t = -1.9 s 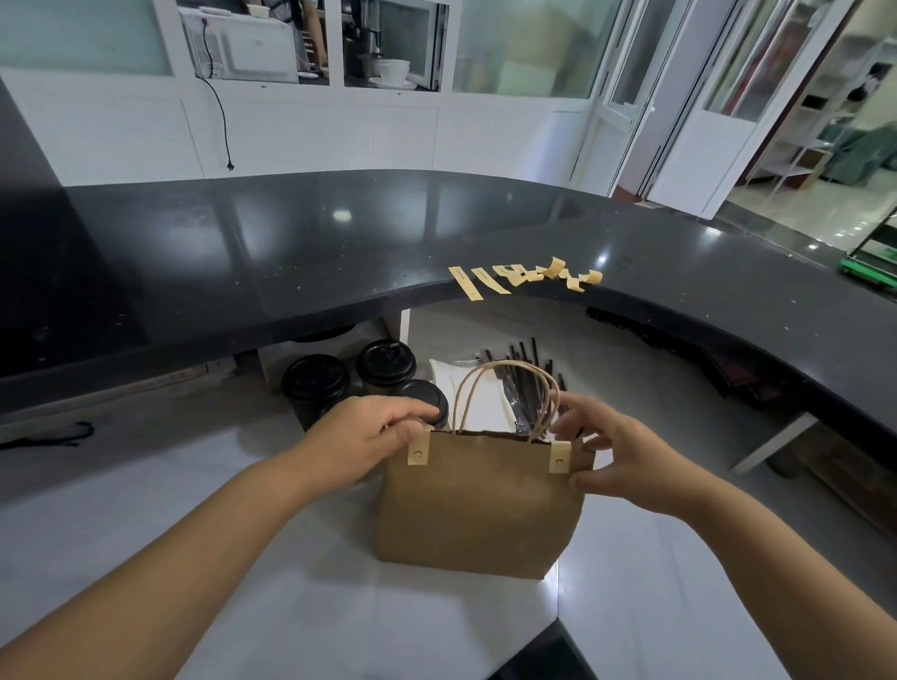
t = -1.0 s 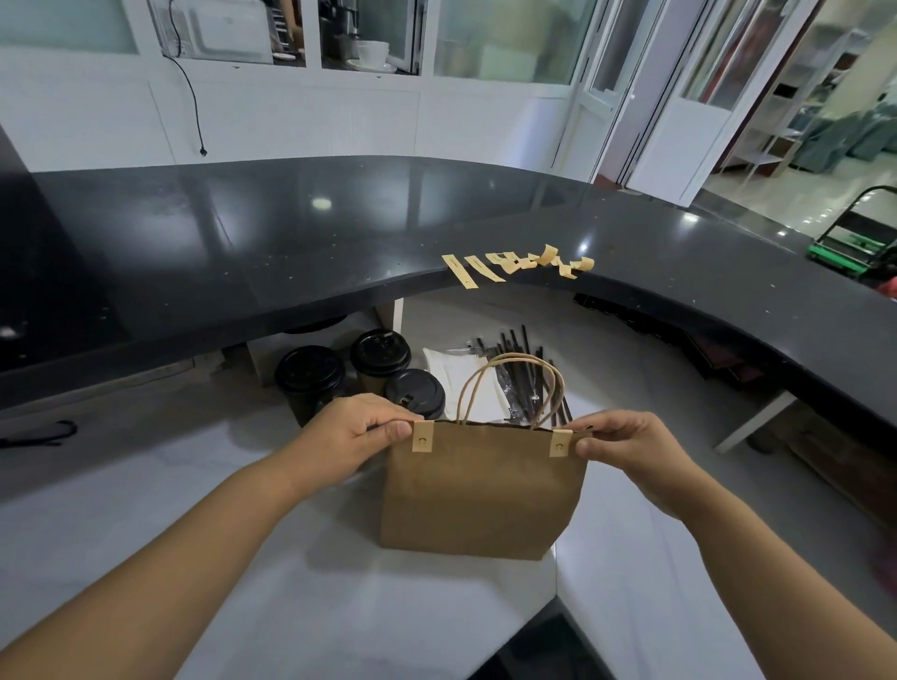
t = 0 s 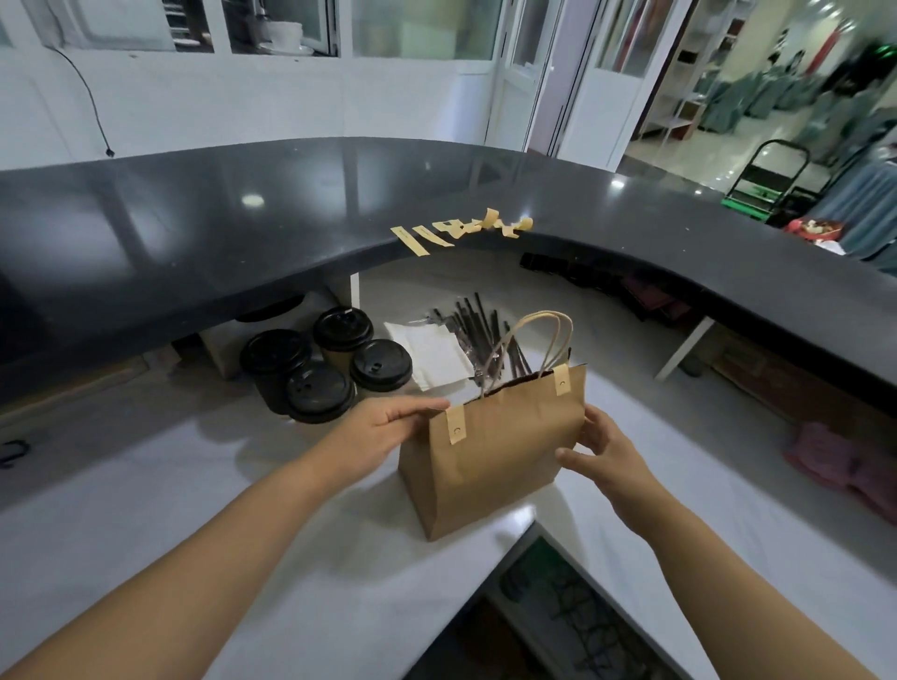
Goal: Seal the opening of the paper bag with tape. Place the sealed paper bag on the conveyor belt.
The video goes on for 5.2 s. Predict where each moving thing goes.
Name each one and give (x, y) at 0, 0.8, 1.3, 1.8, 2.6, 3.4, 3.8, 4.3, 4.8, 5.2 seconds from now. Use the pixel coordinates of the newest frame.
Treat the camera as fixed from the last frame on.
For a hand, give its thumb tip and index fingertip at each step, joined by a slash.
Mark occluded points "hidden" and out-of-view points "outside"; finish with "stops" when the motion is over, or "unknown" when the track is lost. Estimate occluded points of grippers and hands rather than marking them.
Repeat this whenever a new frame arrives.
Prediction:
taped brown paper bag: (493, 451) (661, 467) (651, 467) (646, 470) (648, 473) (647, 470) (721, 520) outside outside hidden
left hand: (423, 418)/(448, 404) (613, 470)/(631, 450) (611, 519)/(607, 454) (595, 481)/(601, 427) (629, 404)/(645, 383) (618, 551)/(609, 468) (675, 580)/(684, 505) outside outside outside
right hand: (549, 450)/(562, 404) (664, 497)/(673, 459) (664, 563)/(665, 490) (672, 559)/(683, 492) (719, 409)/(688, 385) (641, 558)/(654, 502) (691, 588)/(712, 549) outside outside unknown

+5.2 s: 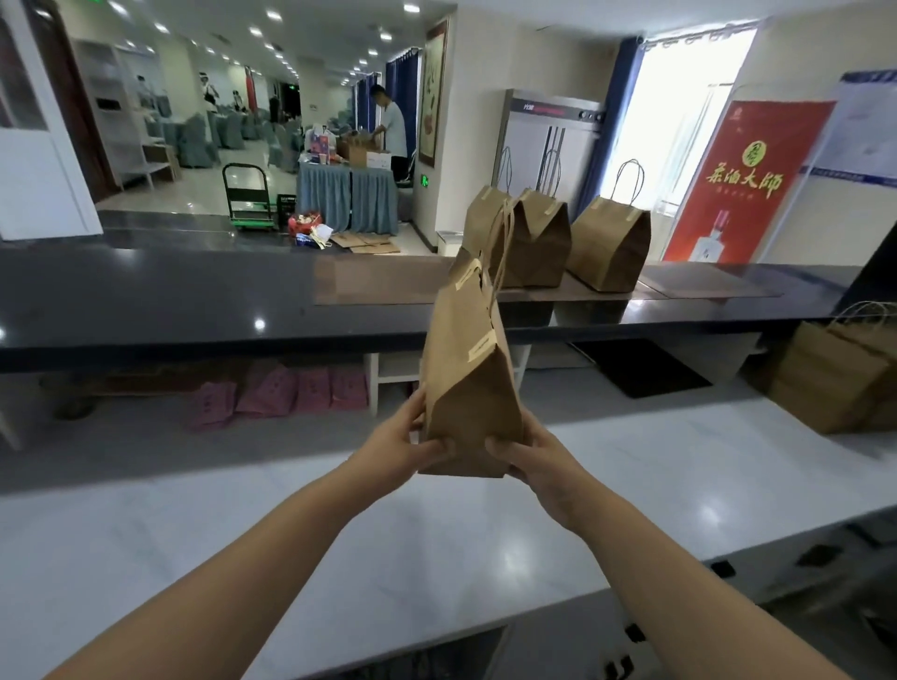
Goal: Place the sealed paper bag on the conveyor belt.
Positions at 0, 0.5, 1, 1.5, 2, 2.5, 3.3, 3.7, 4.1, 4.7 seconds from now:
taped brown paper bag: (468, 379) (477, 300) (470, 281) (457, 270) (444, 259) (441, 257) stops
left hand: (456, 438)/(438, 378) (467, 334)/(453, 291) (473, 296)/(456, 268) (474, 269)/(455, 253) (464, 256)/(446, 246) (458, 253)/(444, 247) (461, 260)/(444, 252) (469, 285)/(471, 277) (440, 323)/(446, 316) (179, 517)/(190, 500)
right hand: (479, 438)/(482, 399) (487, 333)/(493, 306) (486, 299)/(490, 279) (494, 292)/(490, 263) (496, 281)/(495, 282) (486, 268)/(490, 281) (491, 270)/(495, 279) (499, 283)/(496, 289) (463, 306)/(460, 312) (256, 446)/(243, 448)

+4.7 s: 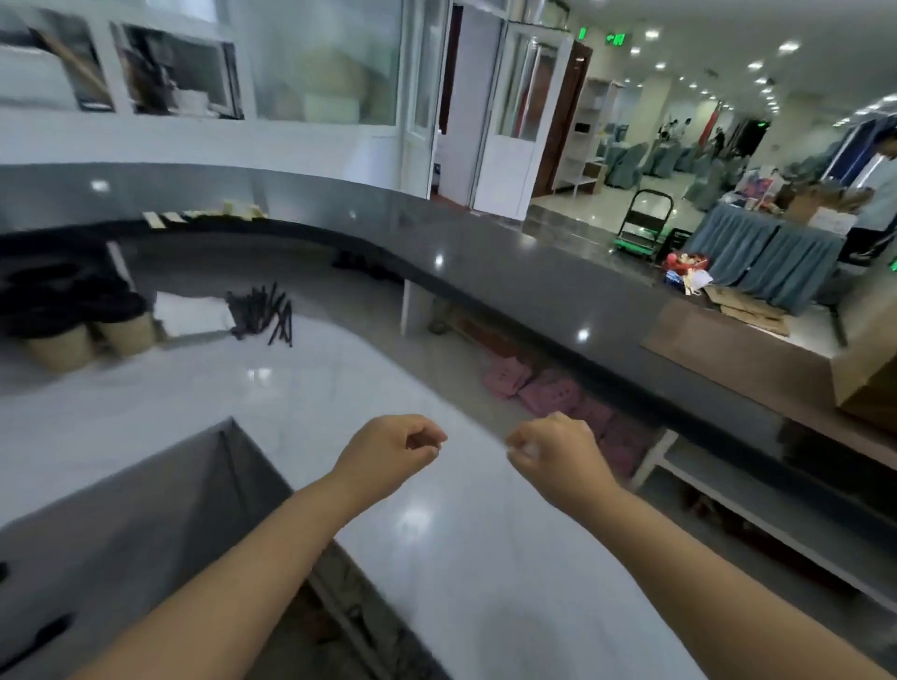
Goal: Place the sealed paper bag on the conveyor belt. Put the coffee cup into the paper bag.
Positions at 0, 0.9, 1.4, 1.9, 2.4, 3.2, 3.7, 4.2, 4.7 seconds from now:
left hand: (434, 449)/(447, 443) outside outside outside outside outside outside outside outside
right hand: (512, 441)/(503, 434) (17, 457)/(7, 461) outside outside outside outside outside outside outside

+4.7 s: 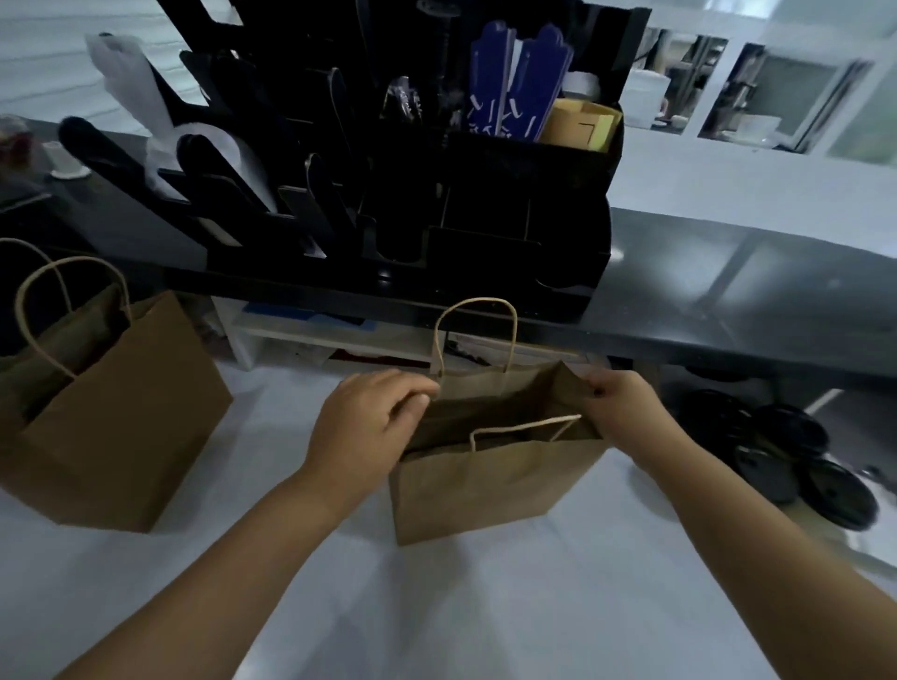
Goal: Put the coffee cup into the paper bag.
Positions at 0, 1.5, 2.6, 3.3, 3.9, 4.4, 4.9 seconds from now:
open brown paper bag: (491, 456) (586, 482) (611, 493) (621, 508) (625, 500) stops
tan coffee cup with black lid: (757, 484) (757, 484) (809, 406) (651, 453) (586, 475) (584, 479) (574, 485)
left hand: (426, 390)/(440, 389) (596, 465)/(620, 416) (634, 491)/(623, 384) (646, 509)/(621, 381) (648, 518)/(633, 380) (654, 521)/(633, 382) (653, 527)/(631, 385)
right hand: (566, 395)/(563, 405) (776, 450)/(771, 428) (827, 420)/(856, 356) (691, 472)/(649, 383) (607, 494)/(576, 417) (599, 500)/(570, 424) (591, 503)/(578, 463)

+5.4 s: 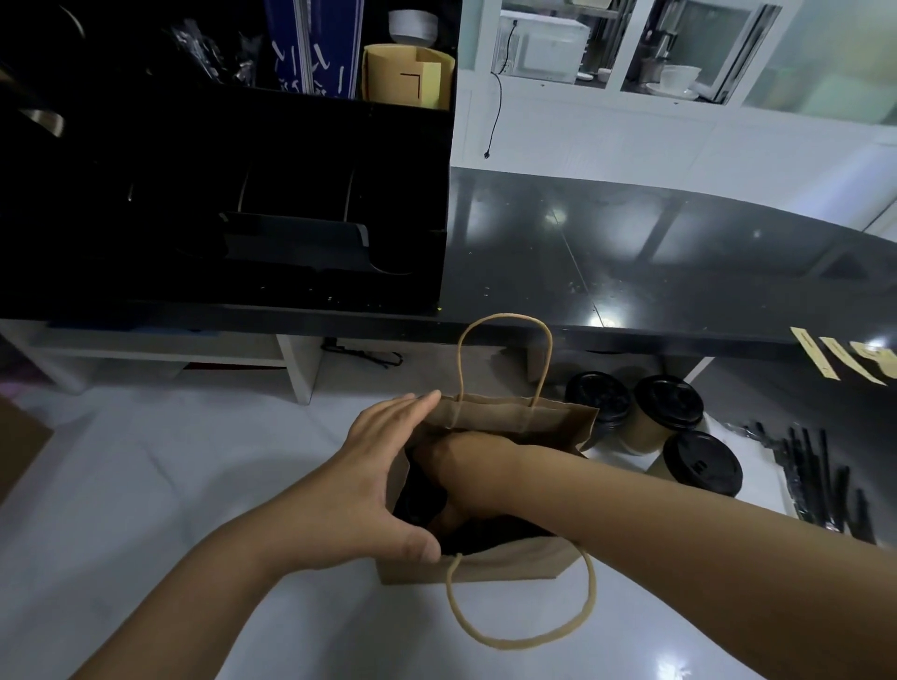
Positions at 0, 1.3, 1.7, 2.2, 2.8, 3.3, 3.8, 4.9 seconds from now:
open brown paper bag: (484, 505) (495, 500) stops
tan coffee cup with black lid: (421, 502) hidden (445, 496) stops
black coffee cup with black lid: (597, 401) (591, 402) (590, 401) (665, 361) (513, 432) (537, 469) (519, 487) (514, 503)
left hand: (447, 561)/(445, 388) (482, 477)/(492, 411) (491, 492)/(498, 434) (497, 520)/(501, 400) (490, 536)/(482, 377) (494, 546)/(491, 382) (494, 547)/(491, 380) (497, 549)/(499, 383)
right hand: (428, 522)/(409, 463) (580, 416)/(596, 367) (576, 418)/(597, 367) (662, 384)/(677, 296) (510, 482)/(508, 376) (555, 506)/(522, 418) (533, 512)/(505, 416) (532, 489)/(516, 476)

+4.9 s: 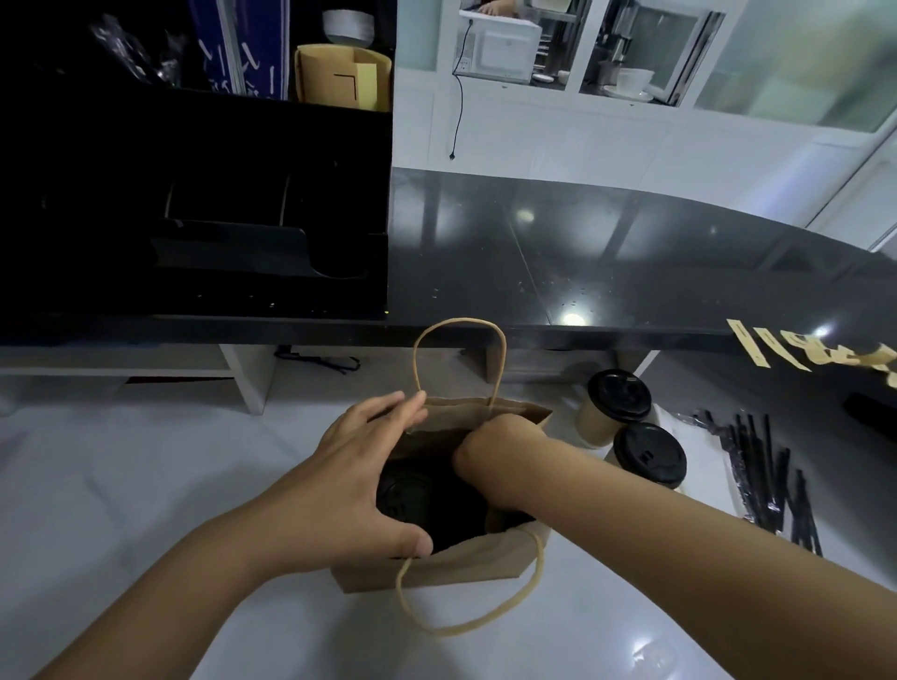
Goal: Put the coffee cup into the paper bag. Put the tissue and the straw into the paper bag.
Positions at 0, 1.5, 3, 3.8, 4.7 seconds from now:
open brown paper bag: (448, 505) (550, 506) stops
black coffee cup with black lid: (465, 505) hidden (584, 499) stops
white tissue: (705, 465) (705, 465) (728, 456) (696, 523) (717, 444)
left hand: (431, 554)/(435, 386) (841, 484)/(843, 437) (750, 478)/(755, 496) (699, 544)/(717, 547) (705, 438)/(750, 444)
right hand: (480, 490)/(467, 478) (701, 477)/(715, 481) (747, 512)/(729, 508) (670, 466)/(684, 449) (723, 462)/(739, 463)

